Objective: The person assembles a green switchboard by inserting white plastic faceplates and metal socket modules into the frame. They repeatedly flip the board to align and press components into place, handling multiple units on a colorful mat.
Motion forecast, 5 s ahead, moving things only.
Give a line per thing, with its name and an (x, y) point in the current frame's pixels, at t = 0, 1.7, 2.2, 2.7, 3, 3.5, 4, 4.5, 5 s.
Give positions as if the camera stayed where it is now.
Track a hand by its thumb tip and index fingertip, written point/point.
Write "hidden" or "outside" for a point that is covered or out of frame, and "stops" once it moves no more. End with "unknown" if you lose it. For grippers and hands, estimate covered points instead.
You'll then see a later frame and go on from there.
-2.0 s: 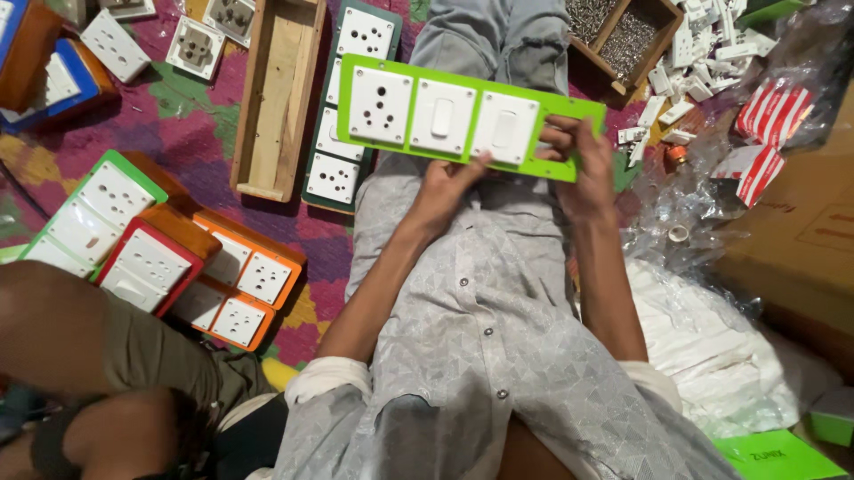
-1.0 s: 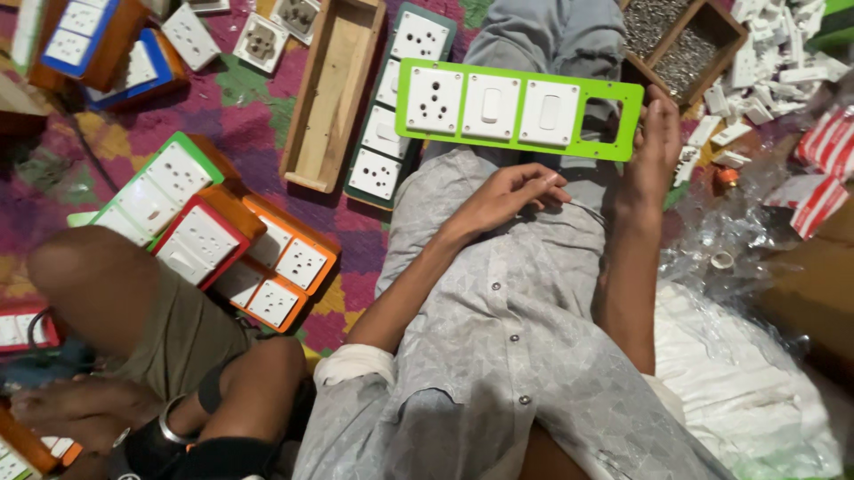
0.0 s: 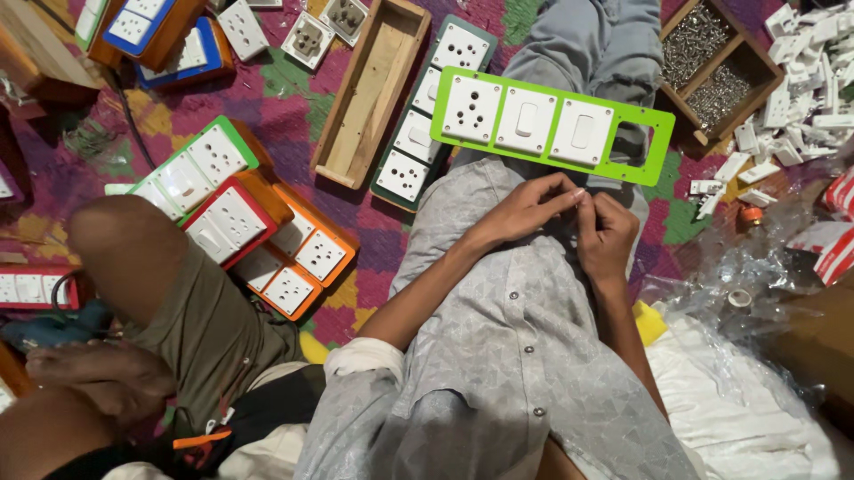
lime green switchboard plate: (551, 125) (551, 125) (551, 125) (551, 125) (551, 125) (551, 125) (551, 125) (538, 128) (531, 130)
white socket module: (344, 16) (344, 16) (344, 16) (344, 16) outside outside (654, 235) (634, 142) (627, 140)
right hand: (583, 194)/(589, 218) (582, 192)/(591, 216) (583, 192)/(584, 216) (584, 189)/(582, 213) (583, 188)/(581, 211) (585, 192)/(577, 211) (603, 250)/(698, 196) (599, 150)/(672, 112) (596, 146)/(660, 112)

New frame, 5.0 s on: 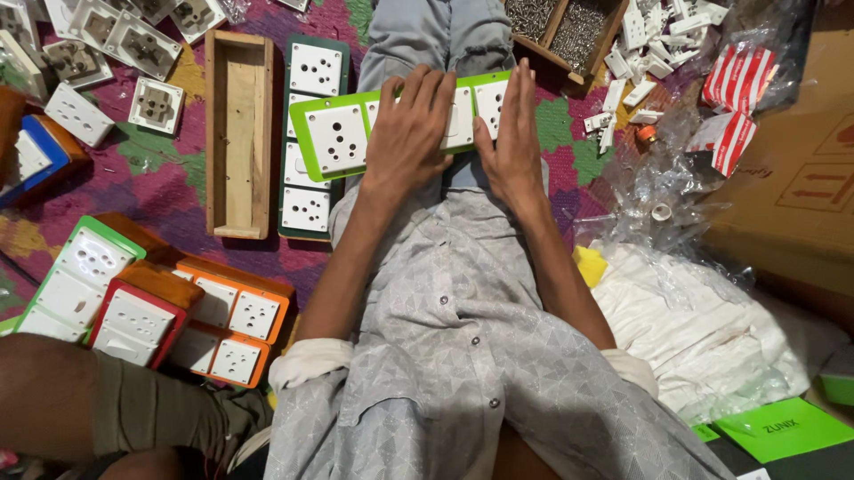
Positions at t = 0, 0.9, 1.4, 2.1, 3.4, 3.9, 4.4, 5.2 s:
lime green switchboard plate: (404, 125) (415, 174) (417, 168) (415, 171) (410, 172) (407, 172) (415, 159) (378, 122)
white socket module: (494, 108) (503, 154) (503, 149) (502, 151) (496, 152) (493, 149) (492, 130) (363, 21)
left hand: (446, 157)/(449, 73) (456, 201)/(476, 148) (457, 196)/(476, 142) (455, 198)/(474, 144) (457, 191)/(476, 149) (453, 188)/(471, 141) (457, 195)/(458, 111) (315, 93)/(403, 63)
right hand: (477, 118)/(519, 69) (565, 105)/(558, 83) unknown

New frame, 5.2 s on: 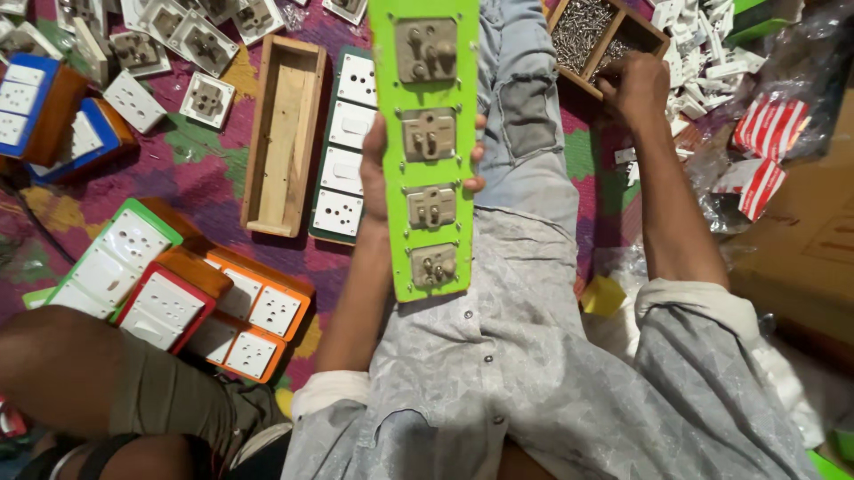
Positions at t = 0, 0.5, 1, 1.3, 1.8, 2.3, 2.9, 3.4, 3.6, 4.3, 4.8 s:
lime green switchboard plate: (428, 144) (444, 150) (452, 142) (449, 143) (449, 143) (448, 144) (447, 145) (449, 145) (450, 137) (438, 139) (438, 138)
white socket module: (427, 49) (443, 67) (458, 59) (454, 60) (455, 60) (454, 61) (452, 61) (453, 58) (454, 51) (438, 45) (438, 41)
left hand: (373, 112)/(459, 91) (404, 122)/(466, 102) (418, 115)/(476, 97) (418, 119)/(472, 101) (421, 121)/(469, 105) (419, 121)/(466, 108) (418, 123)/(465, 110) (416, 124)/(464, 119) (422, 109)/(467, 102) (412, 92)/(456, 80) (414, 94)/(455, 83)
right hand: (597, 81)/(603, 68) (612, 55)/(619, 53) (524, 100)/(532, 88) (489, 98)/(491, 86) (480, 93)/(481, 81) (477, 94)/(480, 87) (477, 95)/(479, 84) (478, 93)/(478, 80) (474, 82)/(481, 71) (461, 71)/(470, 64) (461, 71)/(469, 62)

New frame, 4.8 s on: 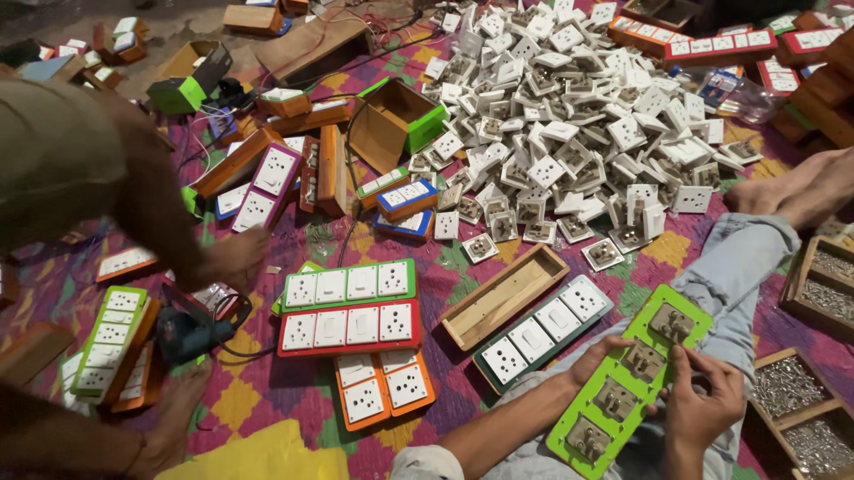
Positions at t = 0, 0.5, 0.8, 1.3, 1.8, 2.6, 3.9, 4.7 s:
left hand: (631, 340)/(668, 355) (631, 340)/(670, 355) (632, 338)/(669, 355) (616, 355)/(665, 379) (623, 357)/(669, 375) (620, 357)/(662, 374) stops
right hand: (677, 351)/(687, 350) (679, 354)/(689, 352) (679, 354)/(689, 353) (700, 381)/(709, 382) (687, 379)/(697, 370) (676, 372)/(684, 367) (666, 382)/(678, 372) (665, 381)/(681, 374)

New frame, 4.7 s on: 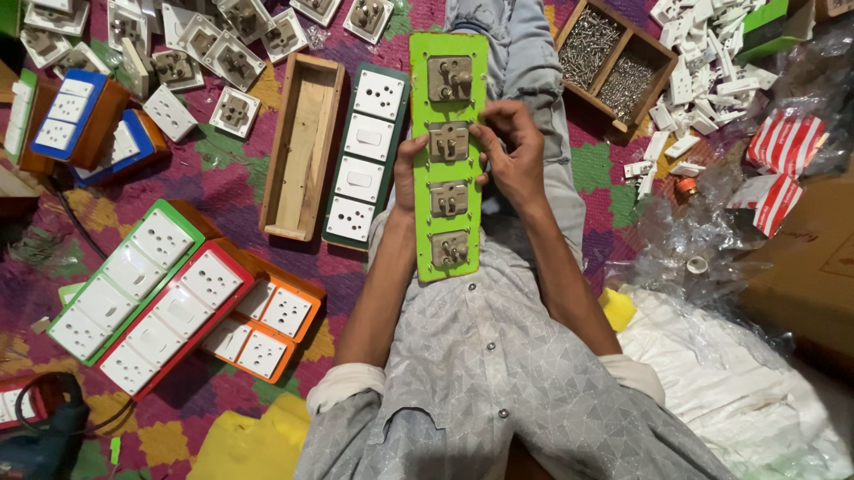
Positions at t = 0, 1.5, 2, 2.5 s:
lime green switchboard plate: (448, 159) (443, 194) stops
white socket module: (450, 77) (522, 176) stops
left hand: (419, 136)/(466, 122) (480, 232)/(501, 161) (479, 227)/(506, 165) (481, 225)/(509, 165)
right hand: (472, 125)/(482, 107) (601, 68)/(609, 63) unknown

